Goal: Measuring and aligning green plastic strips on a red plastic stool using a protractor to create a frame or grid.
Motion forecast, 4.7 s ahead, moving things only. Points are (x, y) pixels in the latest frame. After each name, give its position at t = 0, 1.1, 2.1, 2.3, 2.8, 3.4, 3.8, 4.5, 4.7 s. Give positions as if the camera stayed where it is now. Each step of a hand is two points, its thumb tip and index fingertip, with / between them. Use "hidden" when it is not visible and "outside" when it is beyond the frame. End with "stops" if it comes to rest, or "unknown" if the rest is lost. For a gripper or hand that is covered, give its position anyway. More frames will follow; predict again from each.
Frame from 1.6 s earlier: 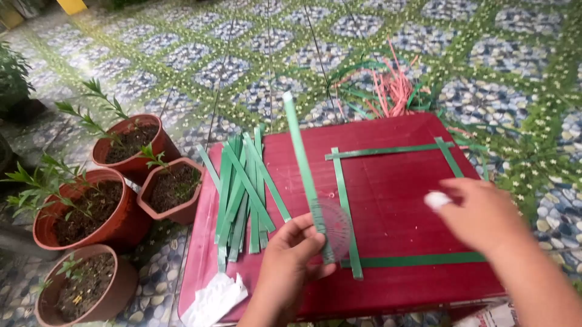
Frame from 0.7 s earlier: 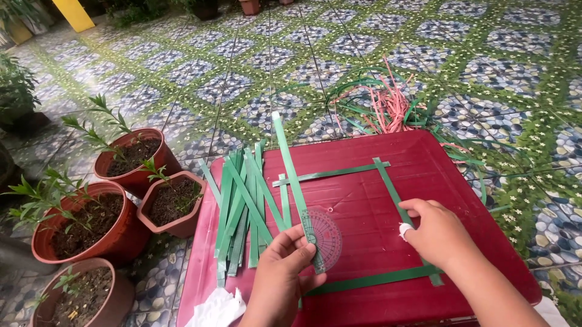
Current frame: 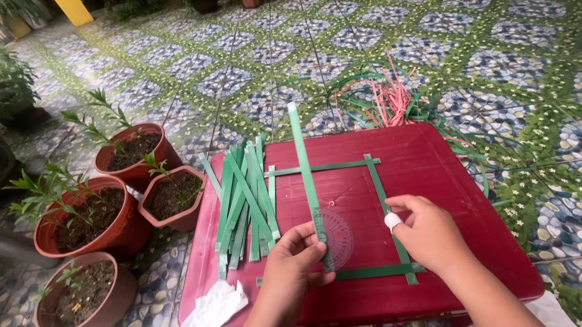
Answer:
long green plastic strip: (310, 187) (331, 175) (337, 175) (337, 176) (335, 176) (335, 175) (334, 176) (315, 191) (309, 193)
clear plastic protractor: (334, 239) (357, 240) (358, 244) (357, 242) (357, 242) (357, 242) (357, 242) (346, 257) (343, 260)
left hand: (324, 244)/(320, 228) (342, 255)/(343, 235) (344, 255)/(346, 238) (344, 253)/(346, 237) (344, 254)/(346, 236) (344, 256)/(347, 236) (343, 255)/(345, 237) (327, 242)/(341, 235) (320, 243)/(337, 236)
right hand: (394, 221)/(387, 203) (354, 259)/(340, 241) (349, 258)/(339, 245) (351, 257)/(340, 242) (352, 259)/(338, 240) (351, 259)/(339, 243) (351, 258)/(338, 242) (335, 266)/(333, 266) (335, 269)/(328, 264)

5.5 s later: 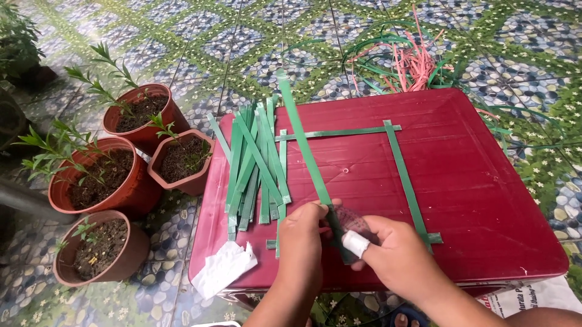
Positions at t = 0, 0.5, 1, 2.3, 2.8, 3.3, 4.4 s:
long green plastic strip: (315, 171) (354, 176) (370, 180) (370, 188) (369, 189) (363, 202) (337, 217)
clear plastic protractor: (351, 231) (396, 188) (384, 195) (384, 197) (384, 198) (377, 207) (354, 225)
left hand: (323, 210)/(339, 209) (346, 223)/(366, 222) (361, 232)/(373, 241) (364, 234)/(363, 252) (365, 235)/(367, 252) (344, 212)/(356, 196) (330, 208)/(343, 209)
right hand: (346, 240)/(338, 238) (388, 199)/(381, 185) (377, 202)/(373, 202) (374, 203)/(371, 205) (375, 204)/(371, 205) (369, 214)/(368, 219) (348, 232)/(339, 227)

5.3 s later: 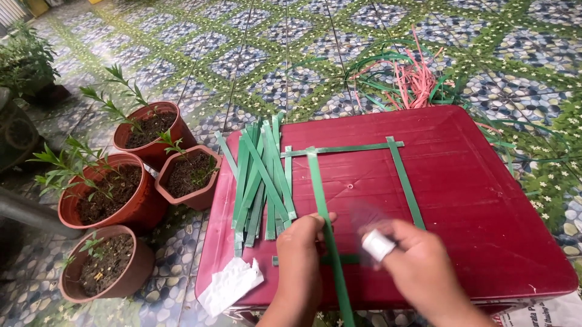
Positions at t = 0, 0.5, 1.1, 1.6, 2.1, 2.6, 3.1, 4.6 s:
long green plastic strip: (330, 240) (371, 241) (370, 240) (372, 242) (373, 243) (366, 275) (361, 284) (362, 289)
clear plastic protractor: (368, 232) (397, 203) (391, 208) (391, 209) (393, 210) (375, 229) (365, 235) (363, 237)
left hand: (323, 223)/(341, 216) (364, 251)/(377, 259) (365, 249)/(379, 252) (366, 250)/(380, 251) (367, 250)/(380, 253) (342, 219)/(352, 212) (340, 216)/(349, 216) (335, 220)/(345, 223)
right hand: (367, 238)/(360, 232) (387, 214)/(386, 209) (380, 217)/(377, 218) (379, 218)/(376, 215) (381, 219)/(380, 221) (366, 239)/(357, 238) (358, 247)/(348, 243) (355, 248)/(346, 245)

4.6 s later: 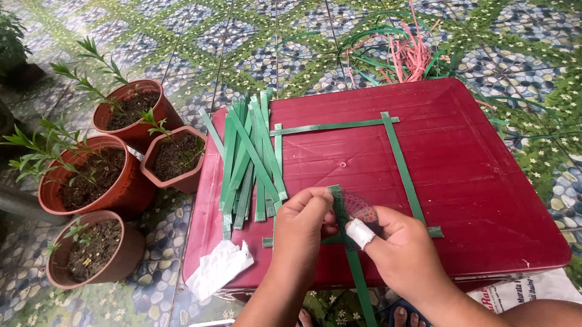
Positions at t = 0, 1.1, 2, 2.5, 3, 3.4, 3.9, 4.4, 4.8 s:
long green plastic strip: (356, 268) (336, 264) (355, 269) (393, 272) (417, 267) (495, 215) (486, 215) (485, 216) (479, 210)
clear plastic protractor: (356, 215) (377, 207) (391, 211) (389, 216) (385, 218) (377, 205) stops
left hand: (327, 198)/(337, 202) (316, 191)/(335, 184) (361, 203)/(367, 212) (364, 207)/(367, 203) (370, 221)/(365, 217) (361, 219)/(358, 218) (354, 221)/(349, 221) (359, 226)/(350, 227) (367, 234)/(355, 234)
right hand: (348, 227)/(339, 224) (382, 215)/(373, 187) (379, 213)/(360, 198) (387, 215)/(361, 200) (376, 226)/(376, 231) (394, 223)/(391, 217) (390, 223)/(383, 219) (390, 227)/(385, 224) (388, 228)/(384, 224)

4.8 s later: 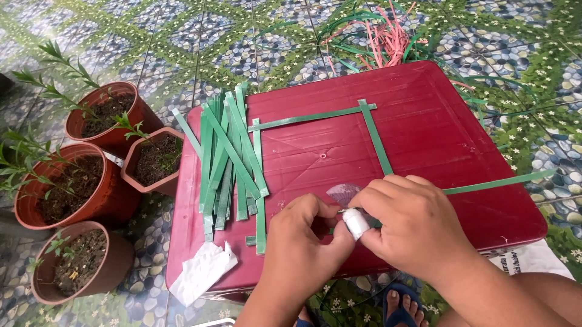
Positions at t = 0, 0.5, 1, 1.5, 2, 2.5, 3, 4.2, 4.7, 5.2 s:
long green plastic strip: (450, 192) (445, 193) (443, 196) (436, 175) (437, 180) (439, 181) (443, 179) (357, 182) (367, 207) (371, 221)
left hand: (343, 225)/(332, 226) (344, 225)/(331, 228) (340, 225)/(330, 231) (339, 214)/(338, 199) (331, 213)/(324, 219) (338, 214)/(336, 211) (334, 212)/(331, 210) (353, 231)/(349, 231) (364, 264)/(349, 258) (332, 291)/(343, 289)
right hand: (365, 217)/(361, 213) (364, 214)/(360, 213) (367, 213)/(359, 210) (372, 202)/(349, 198) (364, 207)/(344, 205) (361, 207)/(345, 203) (368, 205)/(345, 200) (396, 181)/(356, 167) (388, 173)/(391, 153) (403, 167)/(389, 150)

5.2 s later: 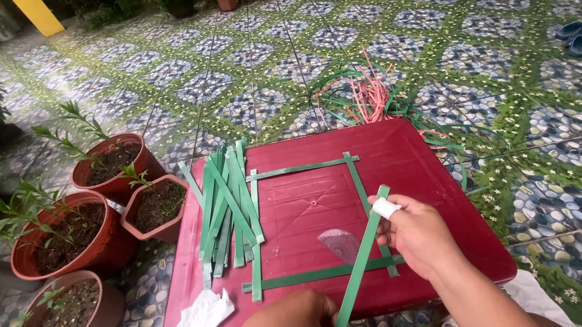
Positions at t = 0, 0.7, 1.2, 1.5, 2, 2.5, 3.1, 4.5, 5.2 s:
long green plastic strip: (359, 265) (339, 253) (295, 202) (302, 193) (308, 194) stops
clear plastic protractor: (341, 245) (341, 245) (348, 248) (351, 237) (335, 246) (333, 251) (332, 254) (336, 256) (332, 261)
left hand: outside (339, 319)/(341, 318) (304, 244)/(319, 232) (310, 246)/(324, 237) (317, 254)/(328, 236) (319, 257)/(326, 235) (319, 257)/(328, 237) (326, 255)/(334, 238) (316, 256)/(327, 241)
right hand: (383, 215)/(370, 200) (366, 221)/(360, 210) (349, 247)/(347, 235) (353, 226)/(347, 228) (337, 254)/(331, 237) (333, 258)/(329, 246) (335, 264)/(327, 248) (328, 254)/(327, 258) (325, 259)/(328, 267)

